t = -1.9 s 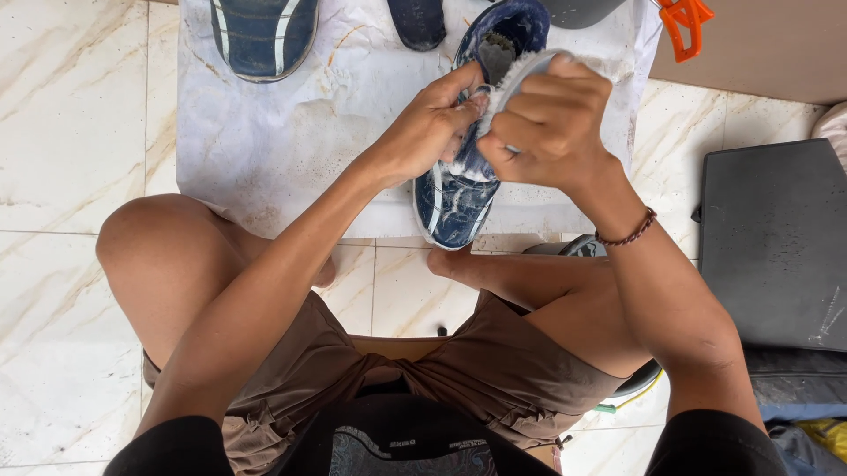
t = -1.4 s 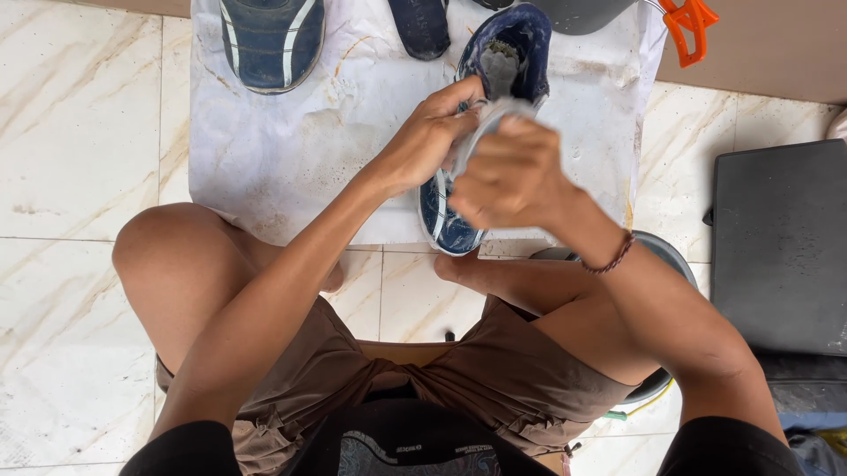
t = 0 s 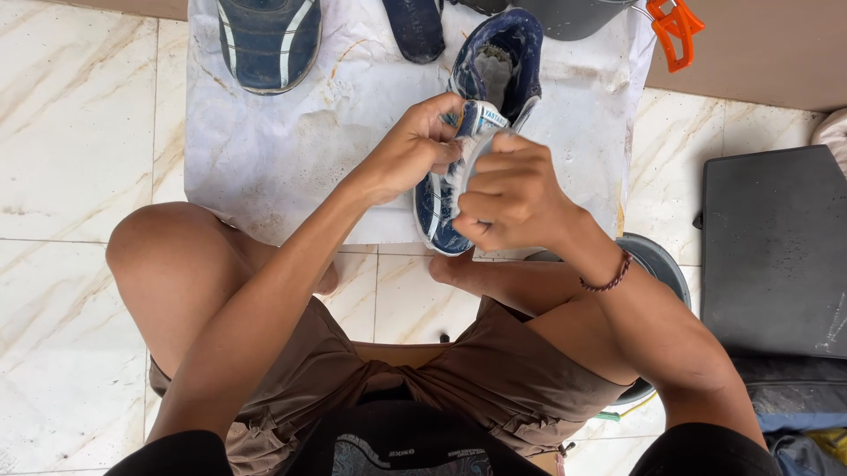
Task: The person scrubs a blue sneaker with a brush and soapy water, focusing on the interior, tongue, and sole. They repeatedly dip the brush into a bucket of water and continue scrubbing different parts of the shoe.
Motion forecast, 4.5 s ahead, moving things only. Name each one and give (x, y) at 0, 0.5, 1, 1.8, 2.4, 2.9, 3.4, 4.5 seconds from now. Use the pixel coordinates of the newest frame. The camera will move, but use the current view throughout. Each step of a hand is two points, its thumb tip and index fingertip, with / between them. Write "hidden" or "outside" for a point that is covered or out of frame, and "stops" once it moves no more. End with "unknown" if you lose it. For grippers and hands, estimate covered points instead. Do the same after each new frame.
grey scrub brush with white bristles: (474, 159) (475, 176) (471, 178) (488, 150) (473, 168) (486, 168) (500, 152) (497, 144)
left hand: (461, 149)/(476, 129) (468, 132)/(469, 126) (465, 136)/(470, 125) stops
right hand: (472, 183)/(496, 214) (478, 203)/(504, 229) (465, 209)/(489, 238) (479, 177)/(500, 209) (467, 200)/(489, 229) (482, 193)/(504, 224) (490, 178)/(512, 212) (487, 169)/(514, 203)

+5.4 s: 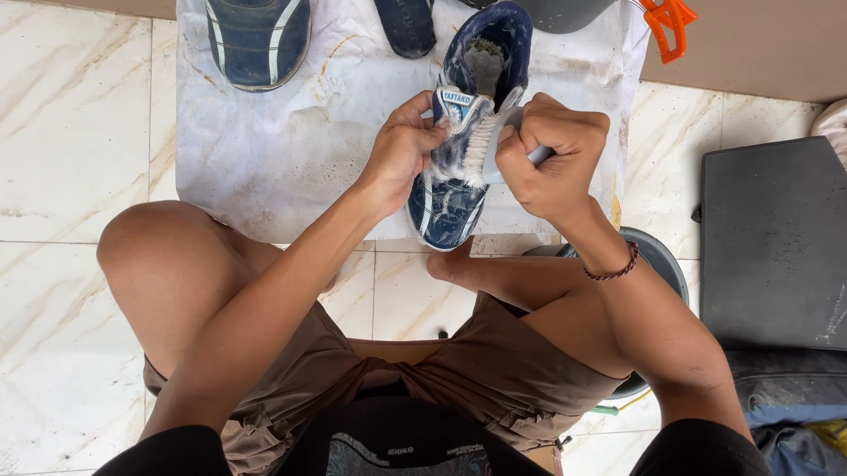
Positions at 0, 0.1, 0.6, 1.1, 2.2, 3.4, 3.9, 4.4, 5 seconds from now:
grey scrub brush with white bristles: (499, 148) (486, 158) (516, 158) (496, 175) (497, 156) (509, 152) (509, 156) (449, 207) (525, 145)
left hand: (446, 126)/(461, 109) (443, 126)/(455, 111) (444, 121)/(454, 105) (463, 122)/(458, 107) (463, 159)/(434, 198) (447, 154)/(429, 197) (398, 203)/(446, 217) (402, 202)/(384, 218) (414, 207)/(423, 218)
right hand: (511, 132)/(542, 174) (495, 143)/(532, 184) (526, 140)/(566, 175) (512, 179)/(530, 198) (496, 127)/(545, 154) (523, 141)/(569, 166) (522, 142)/(563, 170) (439, 220)/(468, 240) (532, 131)/(571, 168)

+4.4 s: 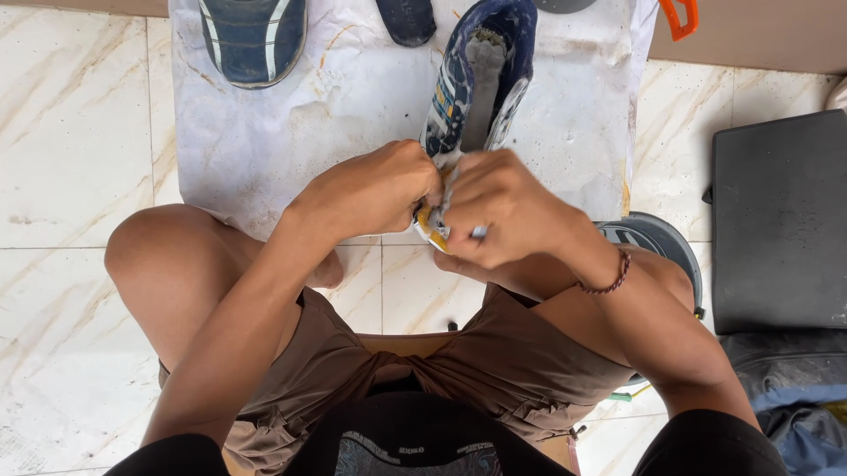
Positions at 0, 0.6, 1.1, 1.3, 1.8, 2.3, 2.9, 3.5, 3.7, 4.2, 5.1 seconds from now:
grey scrub brush with white bristles: (457, 201) (534, 134) (561, 116) (539, 125) (510, 128) (545, 112) (542, 103) (552, 86) (533, 87) (539, 83) (546, 57)
left hand: (407, 197)/(390, 214) (420, 202)/(430, 213) (457, 127)/(454, 87) (460, 134)/(452, 87) (464, 132)/(452, 79) (449, 119)/(418, 76) (475, 159)/(457, 79) (461, 183)/(474, 140) (486, 193)/(470, 165) (478, 197)/(487, 147) (485, 194)/(474, 160)
right hand: (447, 215)/(478, 234) (542, 119)/(584, 157) (587, 86)/(632, 123) (563, 95)/(607, 137) (514, 136)/(528, 172) (556, 110)/(575, 140) (559, 68)/(590, 119) (528, 48)/(560, 75) (506, 62)/(543, 89) (508, 57)/(536, 75) (534, 26)/(555, 66)

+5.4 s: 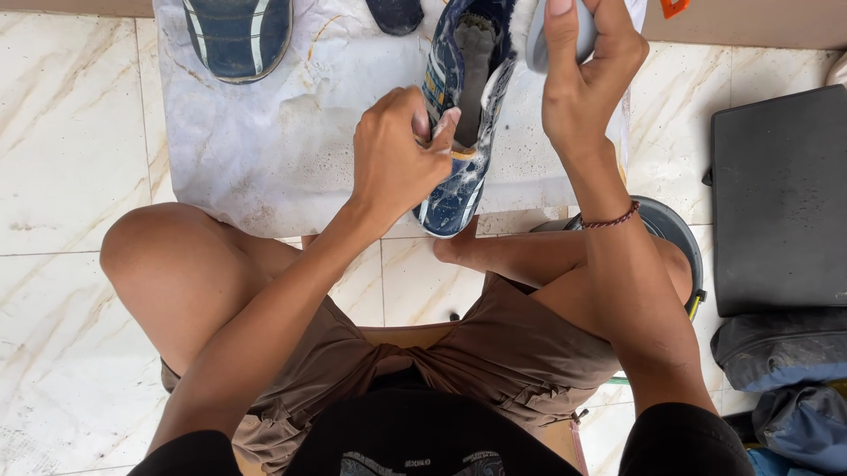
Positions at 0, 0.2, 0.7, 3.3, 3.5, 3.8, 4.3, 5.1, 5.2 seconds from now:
grey scrub brush with white bristles: (553, 34) (490, 21) (458, 58) hidden outside (557, 25) (538, 65) (430, 225) (460, 170)
left hand: (460, 113)/(425, 135) (455, 110)/(429, 92) (428, 100)/(428, 102) (457, 119)/(441, 118) (458, 119)/(441, 112) (456, 131)/(437, 128) (441, 118)/(462, 84) (458, 113)/(498, 97) (462, 114)/(501, 96)
right hand: outside (516, 10)/(502, 38) (451, 59)/(479, 79) unknown

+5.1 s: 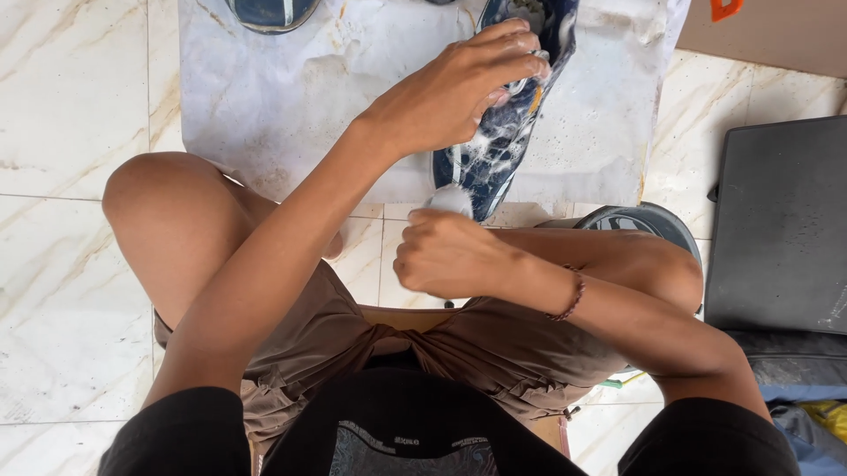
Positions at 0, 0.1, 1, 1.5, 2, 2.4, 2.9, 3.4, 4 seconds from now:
grey scrub brush with white bristles: (450, 208) (489, 153) (521, 130) (511, 202) (522, 211) (509, 208) (486, 195) (492, 116) (445, 176)
left hand: (495, 93)/(541, 81) (498, 95)/(544, 80) (499, 91)/(541, 82) (496, 96)/(536, 87) (492, 98)/(542, 81) (489, 98)/(547, 79) (503, 93)/(547, 79) (504, 92)/(531, 85) (507, 78)/(543, 83)
right hand: (426, 231)/(442, 265) (453, 213)/(468, 227) (470, 188)/(510, 211) (457, 219)/(500, 251) (498, 236)/(516, 262) (475, 230)/(504, 260) (453, 211)/(480, 242) (443, 200)/(462, 202) (439, 212)/(439, 233)

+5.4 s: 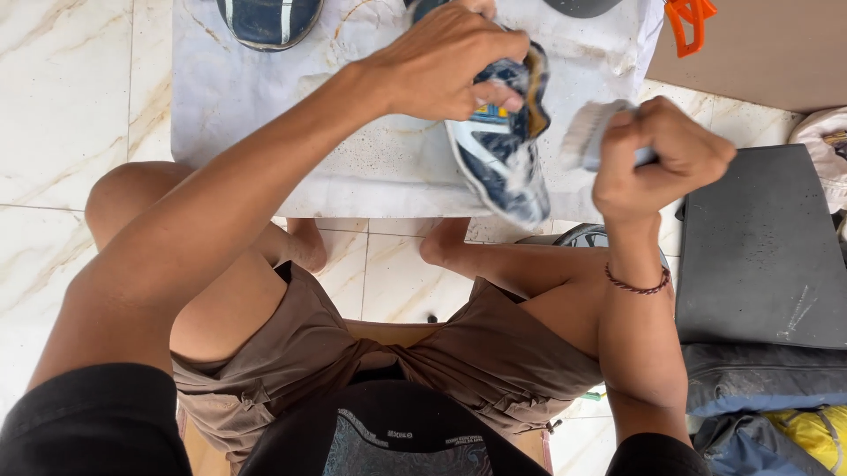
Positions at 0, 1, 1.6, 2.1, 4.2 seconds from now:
soapy blue sneaker: (490, 112) (447, 83) (448, 85) (452, 86) (448, 74)
grey scrub brush with white bristles: (602, 135) (507, 103) (562, 88) (554, 76) (568, 100)
left hand: (513, 103)/(483, 77) (461, 46)/(427, 53) (466, 55)/(433, 71) (471, 51)/(425, 72) (450, 21)/(446, 16)
right hand: (627, 116)/(629, 173) (499, 105)/(501, 133) (558, 80)/(562, 104) (545, 76)/(556, 99) (567, 79)/(569, 119)

